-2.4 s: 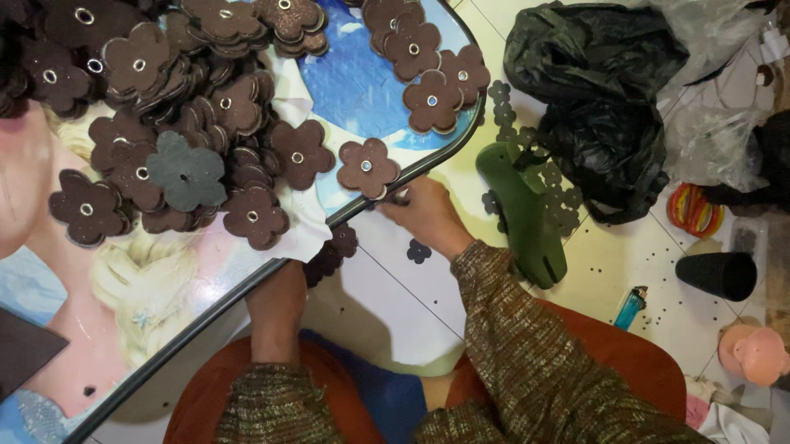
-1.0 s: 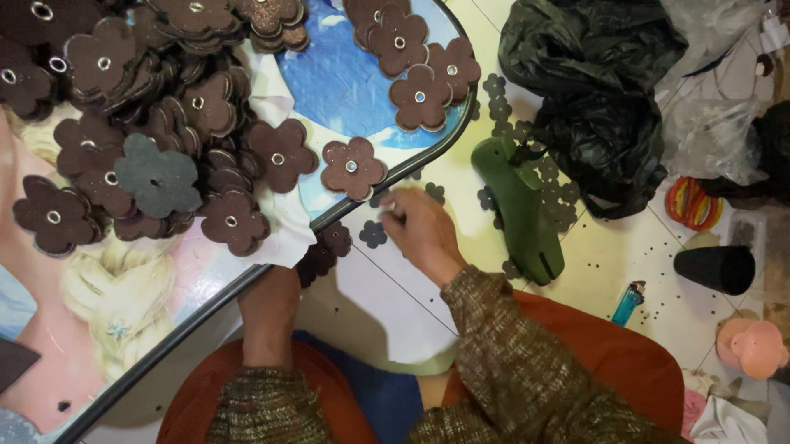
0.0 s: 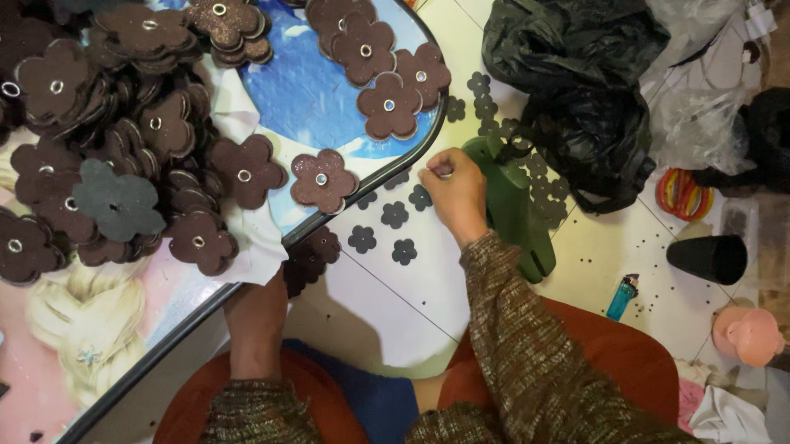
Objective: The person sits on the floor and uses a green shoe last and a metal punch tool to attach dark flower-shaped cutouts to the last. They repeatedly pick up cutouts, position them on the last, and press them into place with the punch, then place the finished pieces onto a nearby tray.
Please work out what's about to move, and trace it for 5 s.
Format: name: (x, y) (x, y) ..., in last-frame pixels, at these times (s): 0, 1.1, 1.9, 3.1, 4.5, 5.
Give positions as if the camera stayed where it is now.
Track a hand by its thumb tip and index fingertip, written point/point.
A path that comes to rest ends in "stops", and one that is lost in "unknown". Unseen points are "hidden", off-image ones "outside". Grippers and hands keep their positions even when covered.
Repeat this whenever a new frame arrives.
green shoe last: (511, 207) (511, 207) (511, 207) (511, 207) (499, 188) (504, 186)
small dark flower cutout: (421, 197) (421, 197) (421, 197) (423, 177) (436, 179) (436, 179)
small dark flower cutout: (362, 238) (362, 238) (359, 240) (373, 216) stops
left hand: (280, 261)/(277, 251) (278, 257)/(273, 256) (284, 255)/(280, 248) (257, 246)/(254, 251) (381, 182)/(362, 163) (381, 182)/(360, 163)
right hand: (418, 166)/(429, 160) (377, 196)/(377, 175) (353, 224)/(353, 204) (407, 210)/(403, 188) (482, 229)/(493, 199) (486, 227)/(495, 198)

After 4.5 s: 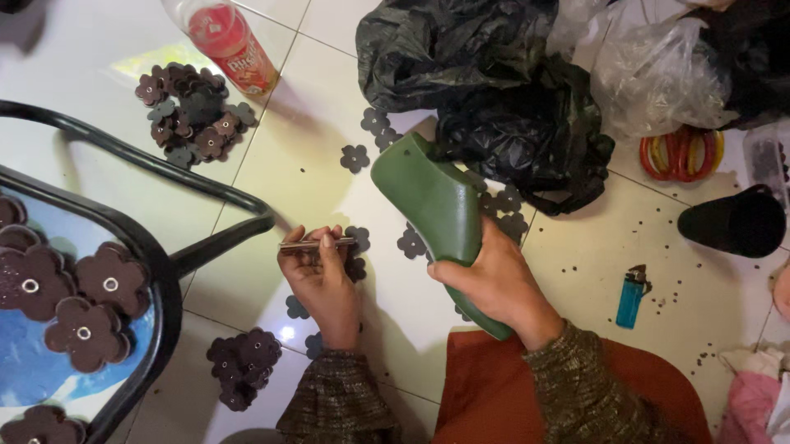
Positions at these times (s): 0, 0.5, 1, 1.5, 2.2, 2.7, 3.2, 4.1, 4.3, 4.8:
green shoe last: (438, 220) (440, 218) (435, 222) (427, 228) (410, 243) (435, 229) (445, 220) (442, 221) stops
metal punch tool: (315, 244) (315, 244) (317, 244) (324, 239) (353, 233) (335, 230) (279, 249) (285, 250) stops
left hand: (326, 241)/(302, 228) (325, 242)/(300, 228) (328, 239)/(309, 230) (344, 236)/(333, 224) (364, 241)/(358, 224) (350, 227)/(348, 220) (289, 241)/(275, 237) (295, 243)/(280, 235) (296, 243)/(279, 235) (300, 242)/(288, 237)
right hand: (435, 268)/(446, 223) (436, 267)/(447, 223) (430, 272)/(446, 226) (428, 278)/(441, 226) (423, 299)/(449, 218) (432, 280)/(433, 237) (443, 259)/(437, 232) (439, 259)/(432, 234) stops

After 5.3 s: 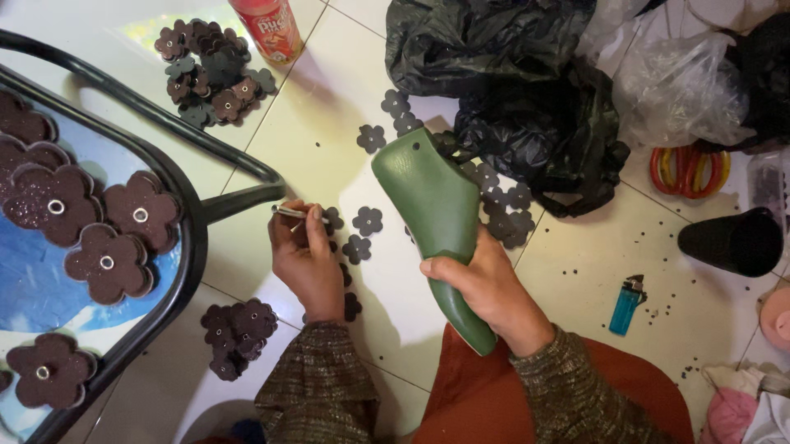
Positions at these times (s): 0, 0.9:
metal punch tool: (298, 215) (332, 211)
left hand: (315, 213)/(310, 206) (344, 207)/(333, 202)

